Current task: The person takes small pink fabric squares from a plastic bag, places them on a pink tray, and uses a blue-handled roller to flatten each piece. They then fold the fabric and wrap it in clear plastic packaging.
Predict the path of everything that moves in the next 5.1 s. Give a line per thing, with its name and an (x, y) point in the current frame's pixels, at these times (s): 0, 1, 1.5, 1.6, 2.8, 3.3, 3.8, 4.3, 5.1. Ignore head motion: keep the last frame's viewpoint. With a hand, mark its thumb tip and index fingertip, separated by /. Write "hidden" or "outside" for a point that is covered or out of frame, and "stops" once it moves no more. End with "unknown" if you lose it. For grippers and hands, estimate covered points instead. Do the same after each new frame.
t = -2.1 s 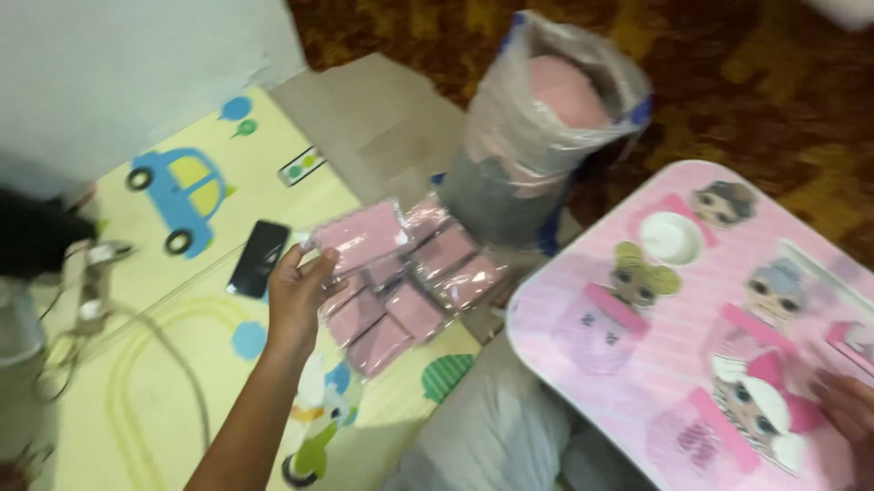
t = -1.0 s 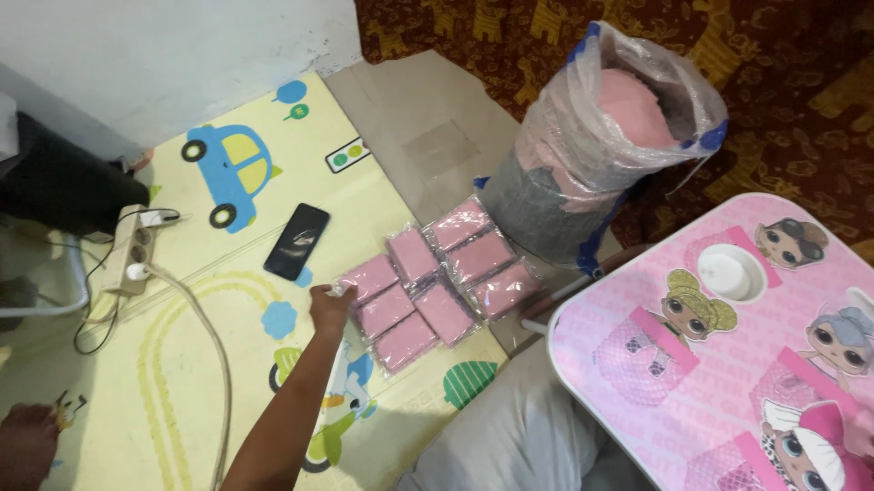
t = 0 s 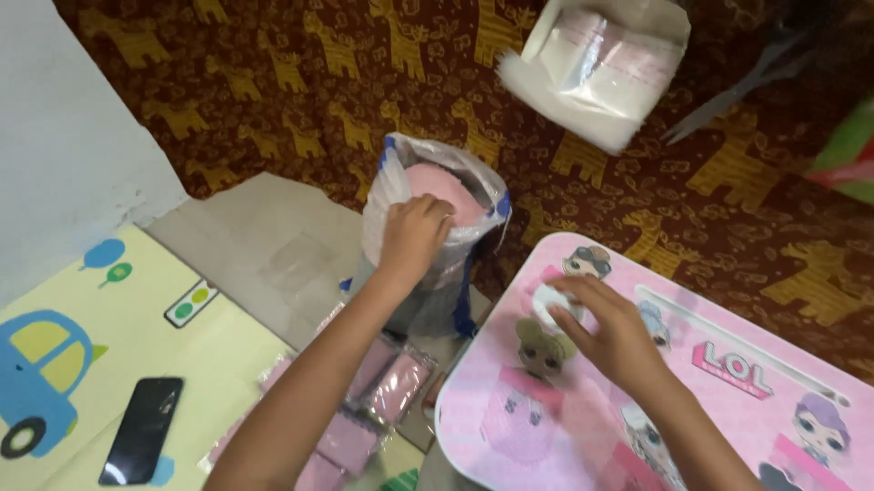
pink and gray fabric piece: (442, 191) (439, 187) (456, 164) (459, 159) (690, 468) (696, 468) (700, 469) (696, 453) (690, 453)
left hand: (449, 224)/(451, 216) (451, 215)/(452, 207) (432, 167)/(438, 155) (437, 160)/(441, 152) (683, 400)/(707, 371) (674, 406)/(688, 383) (678, 404)/(686, 376) (674, 407)/(677, 378) (671, 405)/(674, 374)
right hand: (551, 312)/(546, 286) (476, 209)/(476, 211) (475, 174)/(472, 162) (476, 167)/(471, 153) (768, 419)/(775, 398) (778, 409)/(787, 392) outside outside outside

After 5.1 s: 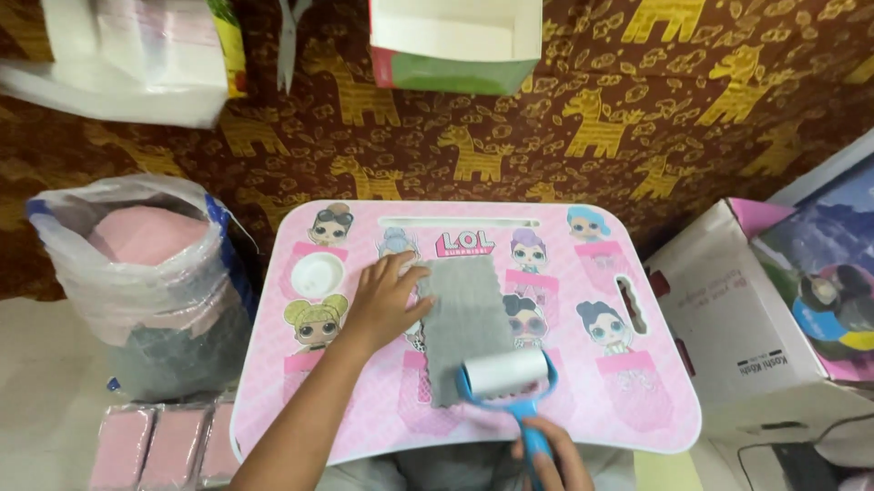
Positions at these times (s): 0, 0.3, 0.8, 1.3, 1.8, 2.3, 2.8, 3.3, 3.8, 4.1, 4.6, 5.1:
pink and gray fabric piece: (467, 325) (462, 337) (466, 321) (461, 304) (467, 324) (456, 334) (461, 308) (465, 312) (461, 329) (464, 322) stops
blue-handled lint roller: (519, 405) (488, 293) (524, 376) (475, 357) (518, 415) (462, 299) (489, 347) (510, 373) (487, 285) (541, 392) (472, 348) (529, 410)
left hand: (432, 300)/(427, 276) (425, 296)/(425, 269) (423, 295)/(421, 268) (422, 289)/(420, 268) (425, 292)/(421, 266) (394, 268)/(406, 253) (413, 285)/(419, 264) (422, 293)/(422, 270) stops
right hand: (537, 448)/(524, 421) (500, 317)/(488, 300) (542, 404)/(529, 390) (499, 371)/(483, 368) (545, 446)/(526, 434) (478, 310)/(463, 304) (511, 362)/(495, 357) (523, 399)/(513, 387) (499, 295)/(486, 289) (566, 407)/(550, 403) (498, 348)/(483, 358) (558, 428)/(544, 428)

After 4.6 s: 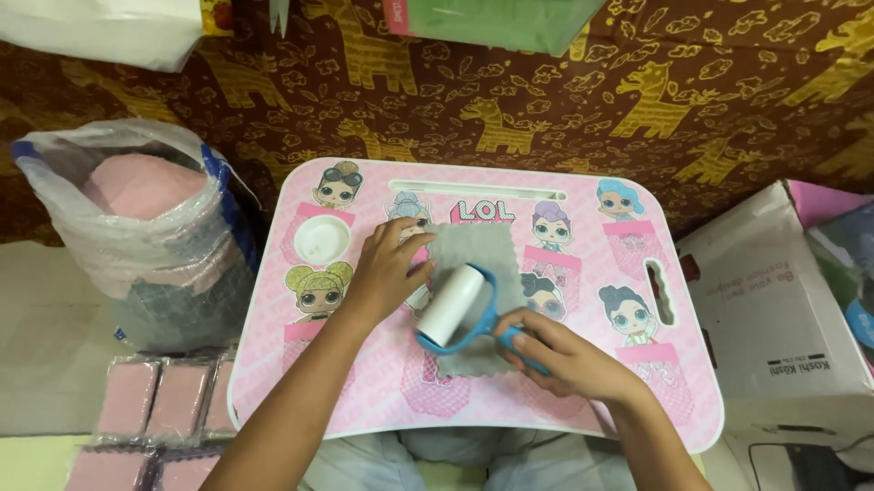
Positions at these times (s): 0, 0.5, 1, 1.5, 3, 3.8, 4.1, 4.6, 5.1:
pink and gray fabric piece: (485, 297) (479, 295) (467, 305) (469, 305) (479, 294) (478, 291) (479, 290) (464, 301) (480, 290)
blue-handled lint roller: (485, 326) (538, 390) (488, 284) (490, 287) (558, 387) (520, 381) (513, 376) (461, 234) (520, 386)
left hand: (432, 263)/(433, 236) (434, 262)/(434, 236) (413, 244)/(425, 223) (421, 253)/(430, 223) (438, 266)/(439, 236) (436, 267)/(438, 235) (438, 266)/(438, 235) (396, 241)/(412, 205) (438, 272)/(441, 239)
right hand: (515, 336)/(497, 343) (570, 417)/(554, 415) (502, 306)/(486, 298) (508, 308)/(493, 301) (585, 415)/(574, 411) (543, 407)/(535, 406) (535, 406)/(522, 394) (477, 254)/(461, 246) (536, 418)/(523, 404)

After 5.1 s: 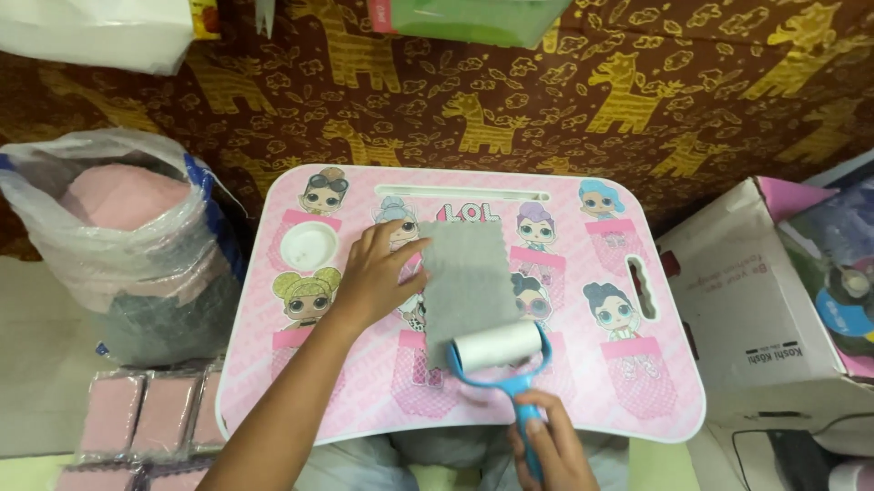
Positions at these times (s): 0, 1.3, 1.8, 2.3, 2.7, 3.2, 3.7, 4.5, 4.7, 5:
pink and gray fabric piece: (468, 291) (469, 290) (470, 303) (474, 295) (476, 295) (474, 294) (472, 293) (470, 289) (474, 307) (480, 312)
blue-handled lint roller: (511, 383) (532, 399) (538, 276) outside (476, 13) (475, 42) stops
left hand: (427, 274)/(428, 242) (427, 274)/(428, 240) (427, 274)/(428, 239) (428, 271)/(427, 238) (427, 271)/(428, 240) (430, 263)/(427, 230) (419, 235)/(418, 222) (429, 228)/(434, 221) (441, 267)/(443, 262) (436, 332)/(439, 329)
right hand: (527, 414)/(514, 401) (547, 432)/(536, 418) (548, 343)/(539, 313) (491, 65)/outside outside (542, 134)/(549, 142) (491, 227)/(485, 210) (508, 230)/(505, 220) (525, 267)/(524, 263) (527, 333)/(528, 325)

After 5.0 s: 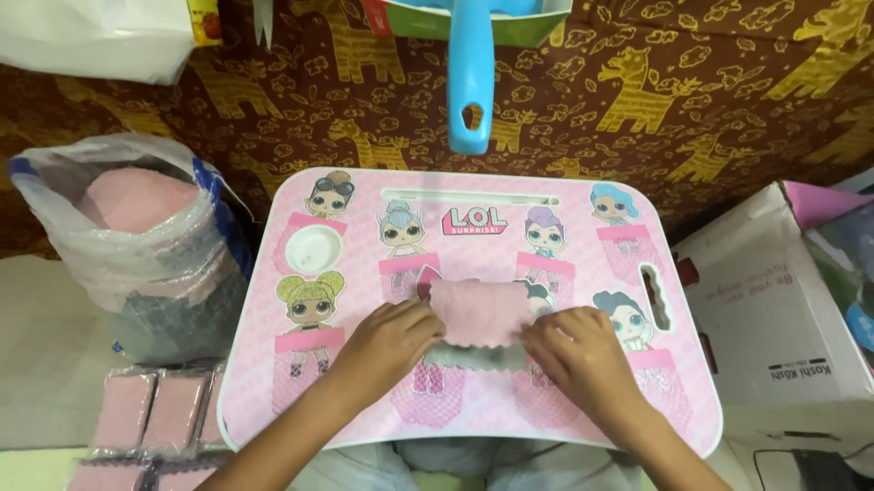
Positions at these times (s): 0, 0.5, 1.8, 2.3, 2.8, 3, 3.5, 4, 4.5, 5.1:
pink and gray fabric piece: (479, 318) (474, 328) (468, 316) (457, 316) (466, 317) (466, 318) (469, 320) (460, 303) (466, 326) (465, 305)
blue-handled lint roller: (470, 44) (470, 44) (470, 44) (470, 44) (471, 26) (467, 16) (484, 258) (517, 348) (508, 337) (526, 361)
left hand: (435, 338)/(437, 335) (421, 353)/(428, 356) (396, 290)/(418, 281) (422, 303)/(426, 271) (436, 338)/(423, 280) (436, 344)/(424, 281) (437, 352)/(419, 290) (437, 357)/(428, 279) stops
right hand: (528, 340)/(529, 333) (519, 362)/(519, 355) (454, 401)/(445, 377) (472, 339)/(461, 321) (489, 18)/outside (460, 34)/outside (522, 296)/(504, 291) (543, 376)/(528, 371) (517, 378)/(510, 354) (545, 401)/(535, 383)

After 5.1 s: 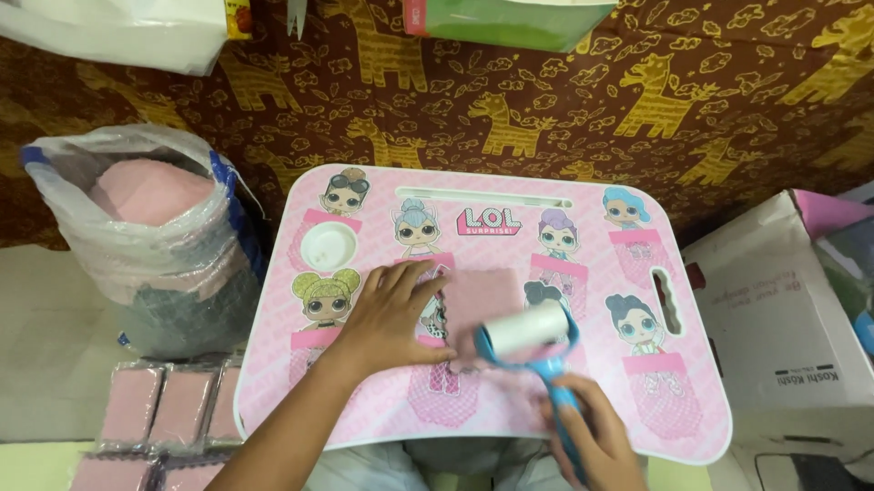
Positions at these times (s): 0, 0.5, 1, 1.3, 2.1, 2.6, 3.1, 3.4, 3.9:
pink and gray fabric piece: (485, 307) (488, 331) (485, 306) (487, 315) (484, 318) (485, 335) (485, 318) (482, 330) (479, 322)
blue-handled lint roller: (542, 364) (512, 316) (534, 363) (538, 394) (558, 395) (499, 304) (544, 408) (527, 343) (534, 350)
right hand: (564, 404)/(553, 386) (535, 337)/(521, 330) (555, 396)/(543, 384) (553, 441)/(543, 412) (581, 435)/(568, 415) (521, 319)/(507, 319) (563, 453)/(552, 427) (536, 382)/(527, 358) (549, 393)/(538, 366)

